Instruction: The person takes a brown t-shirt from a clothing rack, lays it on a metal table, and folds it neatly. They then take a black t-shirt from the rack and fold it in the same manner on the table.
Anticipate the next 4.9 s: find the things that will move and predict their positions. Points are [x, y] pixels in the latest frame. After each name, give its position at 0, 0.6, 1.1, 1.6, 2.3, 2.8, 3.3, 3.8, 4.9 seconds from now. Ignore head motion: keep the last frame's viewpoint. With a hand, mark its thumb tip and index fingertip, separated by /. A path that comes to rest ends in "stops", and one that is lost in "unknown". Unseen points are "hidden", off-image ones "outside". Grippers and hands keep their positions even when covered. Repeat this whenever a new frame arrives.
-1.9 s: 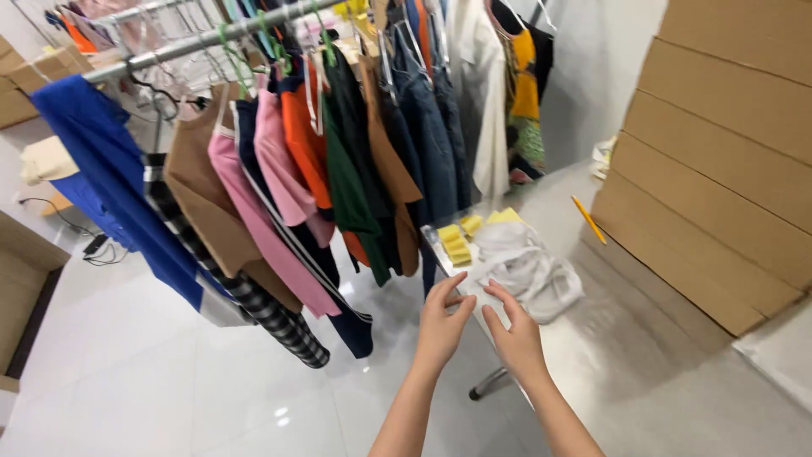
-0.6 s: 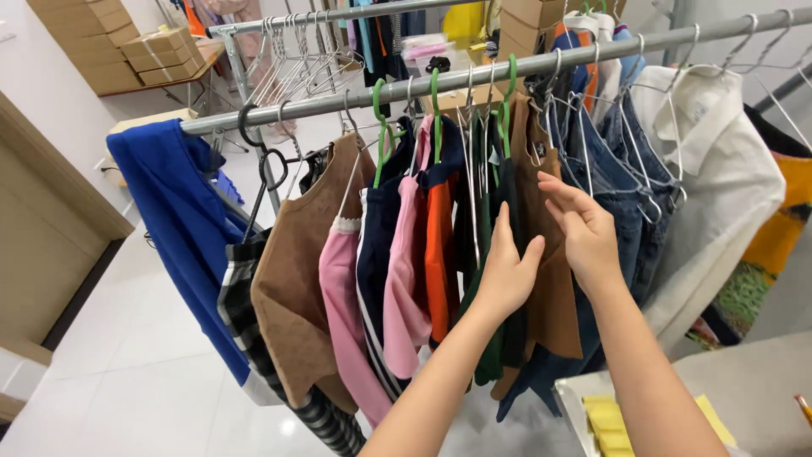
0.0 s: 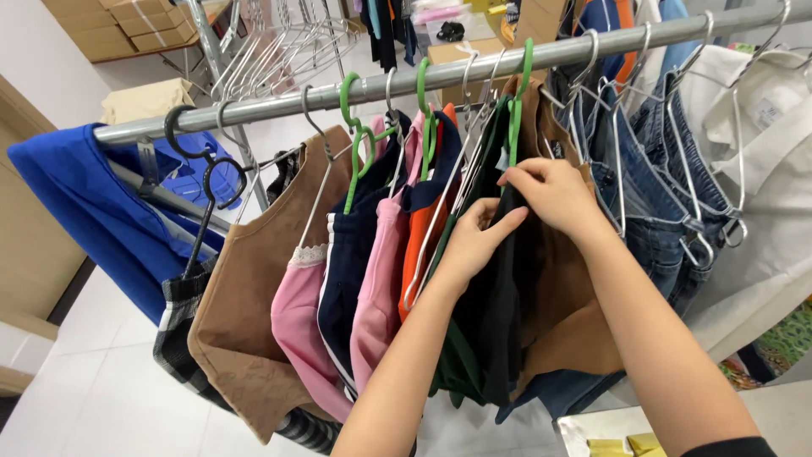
black t-shirt: [504, 286] [483, 312] [481, 361] [482, 401] [523, 433] outside outside hidden hidden
green plastic hanger: [516, 117] [505, 155] [534, 196] [547, 190] [515, 207] [515, 207] [515, 207] hidden hidden
left hand: [529, 211]/[515, 204] [487, 273]/[475, 272] [496, 327]/[490, 318] [501, 313]/[499, 320] [519, 394]/[519, 398] outside outside outside unknown
right hand: [502, 167]/[501, 173] [497, 177]/[490, 192] [520, 157]/[511, 177] [537, 166]/[520, 190] [527, 437]/[540, 425] outside outside unknown

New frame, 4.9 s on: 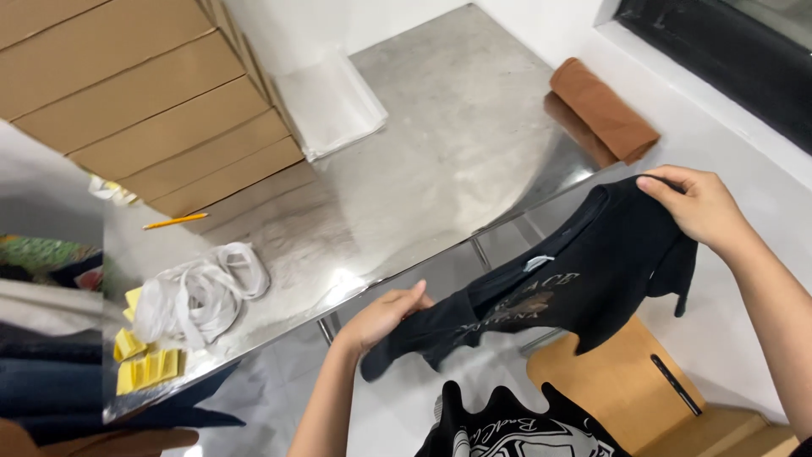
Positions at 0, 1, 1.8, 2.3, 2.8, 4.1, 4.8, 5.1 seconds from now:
black t-shirt: [546, 279] [468, 297] [474, 315] [472, 296] [470, 301] [540, 276] [567, 280] [550, 280]
left hand: [424, 283]/[438, 318] [400, 311]/[380, 319] [380, 303]/[384, 311] [461, 266]/[460, 259] [480, 273]/[482, 255] [473, 283]/[476, 281] [460, 291]/[467, 282] [431, 289]/[436, 284]
right hand: [640, 182]/[635, 186] [567, 247]/[558, 251] [548, 258]/[547, 271] [480, 266]/[479, 271] [487, 256]/[485, 272] [539, 225]/[558, 223] [629, 192]/[631, 202] [608, 226]/[606, 227]

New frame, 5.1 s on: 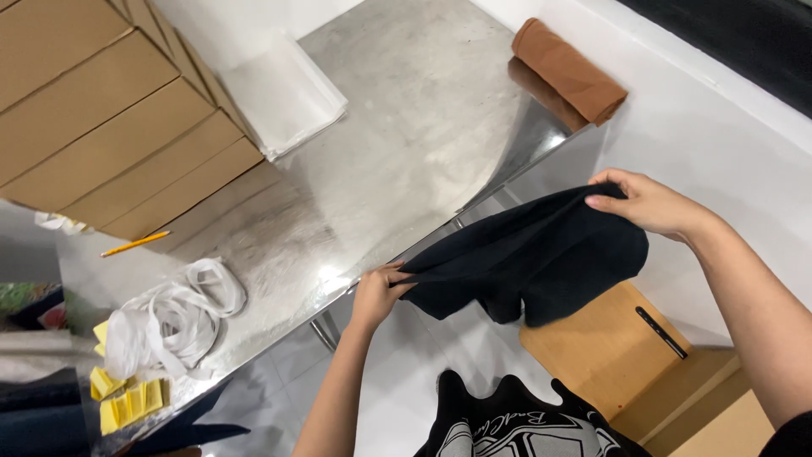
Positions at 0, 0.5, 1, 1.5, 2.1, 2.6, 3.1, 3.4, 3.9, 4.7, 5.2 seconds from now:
black t-shirt: [533, 260] [496, 244] [460, 242] [434, 258] [419, 268] [444, 251] [513, 236] [529, 225] [476, 120] [409, 89] [400, 106]
left hand: [414, 283]/[418, 277] [421, 287]/[427, 288] [346, 275]/[354, 260] [336, 278]/[341, 265] [318, 285]/[323, 269] [319, 280]/[322, 271] [358, 258]/[361, 254] [358, 217]/[361, 214] [277, 117]/[282, 116] [273, 96]/[275, 96] [294, 117]/[296, 120]
right hand: [586, 199]/[584, 199] [597, 169]/[596, 158] [535, 178]/[539, 163] [543, 176]/[543, 167] [518, 200]/[512, 191] [521, 174]/[515, 165] [559, 167]/[561, 158] [579, 137]/[595, 130] outside outside [395, 54]/[406, 51]

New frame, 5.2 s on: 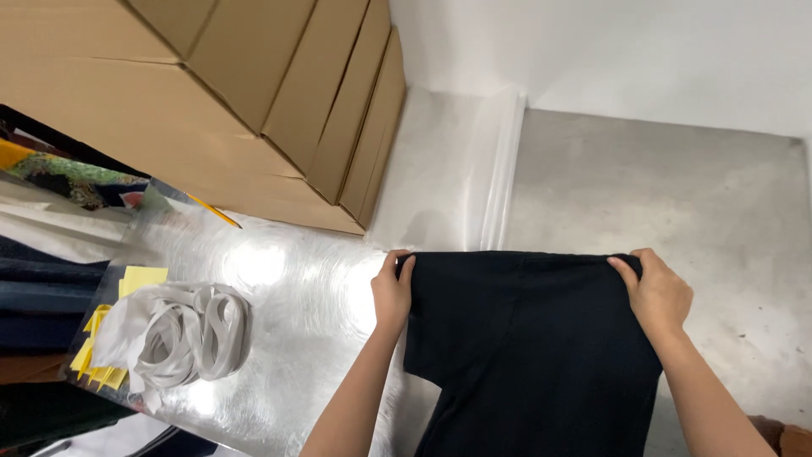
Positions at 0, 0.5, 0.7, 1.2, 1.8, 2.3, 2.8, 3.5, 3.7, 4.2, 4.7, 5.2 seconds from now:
black t-shirt: [539, 355] [540, 361] [526, 365] [529, 380] [543, 433] [535, 431] [534, 416] [535, 411] [537, 415] [526, 411] [521, 395] [519, 402]
left hand: [411, 258]/[412, 258] [430, 278]/[408, 243] [420, 286]/[391, 253] [466, 389]/[391, 329] [457, 410]/[471, 405] [459, 374]/[461, 353] [474, 376]/[472, 367] [462, 390]/[467, 364] [487, 414]/[502, 383] [412, 357]/[408, 357] [405, 358]/[396, 341] [404, 358]/[402, 355]
right hand: [613, 260]/[634, 261] [463, 274]/[453, 228] [433, 284]/[418, 266] [446, 267]/[428, 256] [584, 343]/[572, 334] [590, 382]/[578, 364] [529, 287]/[551, 281] [536, 267]/[553, 269] [544, 304]/[567, 309] [486, 269]/[503, 289] [461, 343]/[483, 327] [463, 338]/[467, 339]

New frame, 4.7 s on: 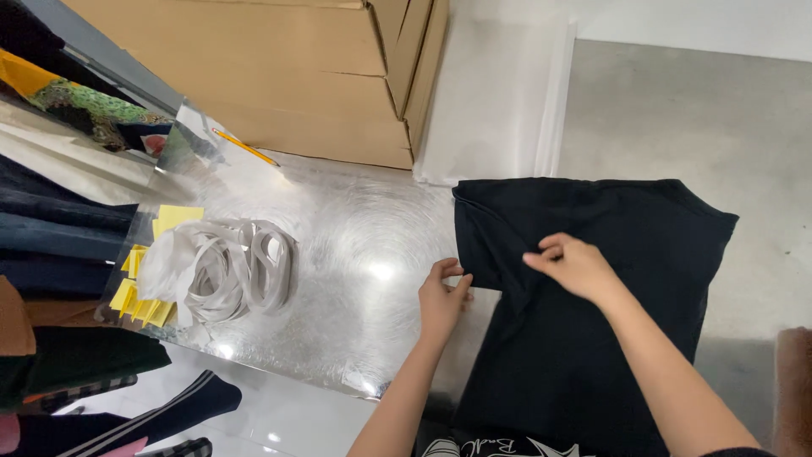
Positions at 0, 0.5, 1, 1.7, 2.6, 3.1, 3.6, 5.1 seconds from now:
black t-shirt: [590, 305] [589, 311] [588, 310] [579, 300] [580, 301] [591, 318] [600, 335] [596, 316]
left hand: [469, 277]/[456, 264] [466, 278]/[463, 277] [458, 269]/[464, 282] [460, 283]/[460, 290] [492, 281]/[479, 281] [488, 282]/[474, 262] [513, 347]/[526, 345] [521, 298]/[501, 285]
right hand: [525, 261]/[541, 250] [527, 256]/[529, 259] [466, 273]/[466, 266] [474, 184]/[476, 177] [486, 178]/[480, 172] [527, 180]/[521, 171] [697, 308]/[671, 305] [611, 211]/[625, 218]

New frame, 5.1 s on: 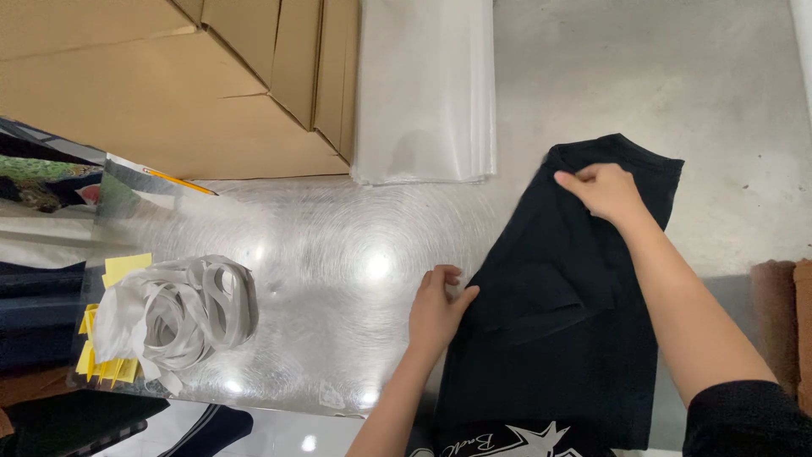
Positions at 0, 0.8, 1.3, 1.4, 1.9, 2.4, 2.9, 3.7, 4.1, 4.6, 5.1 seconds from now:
black t-shirt: [558, 289] [563, 286] [562, 293] [565, 296] [563, 298] [559, 290] [565, 279] [566, 274] [579, 271] [570, 320] [563, 325]
left hand: [476, 287]/[457, 276] [495, 309]/[488, 292] [486, 317]/[481, 318] [486, 318]/[482, 318] [478, 325]/[473, 323] [482, 285]/[463, 280] [510, 204]/[496, 202] [517, 173]/[512, 155] [536, 170]/[534, 164] [519, 251]/[511, 250] [511, 214]/[498, 227]
right hand: [560, 176]/[577, 180] [572, 224]/[581, 223] [597, 254]/[602, 257] [594, 258]/[602, 256] [598, 275]/[601, 272] [539, 157]/[544, 161] [530, 178]/[532, 179] [657, 162]/[669, 155] [693, 178]/[701, 172] [696, 264]/[690, 265] [670, 241]/[651, 238]

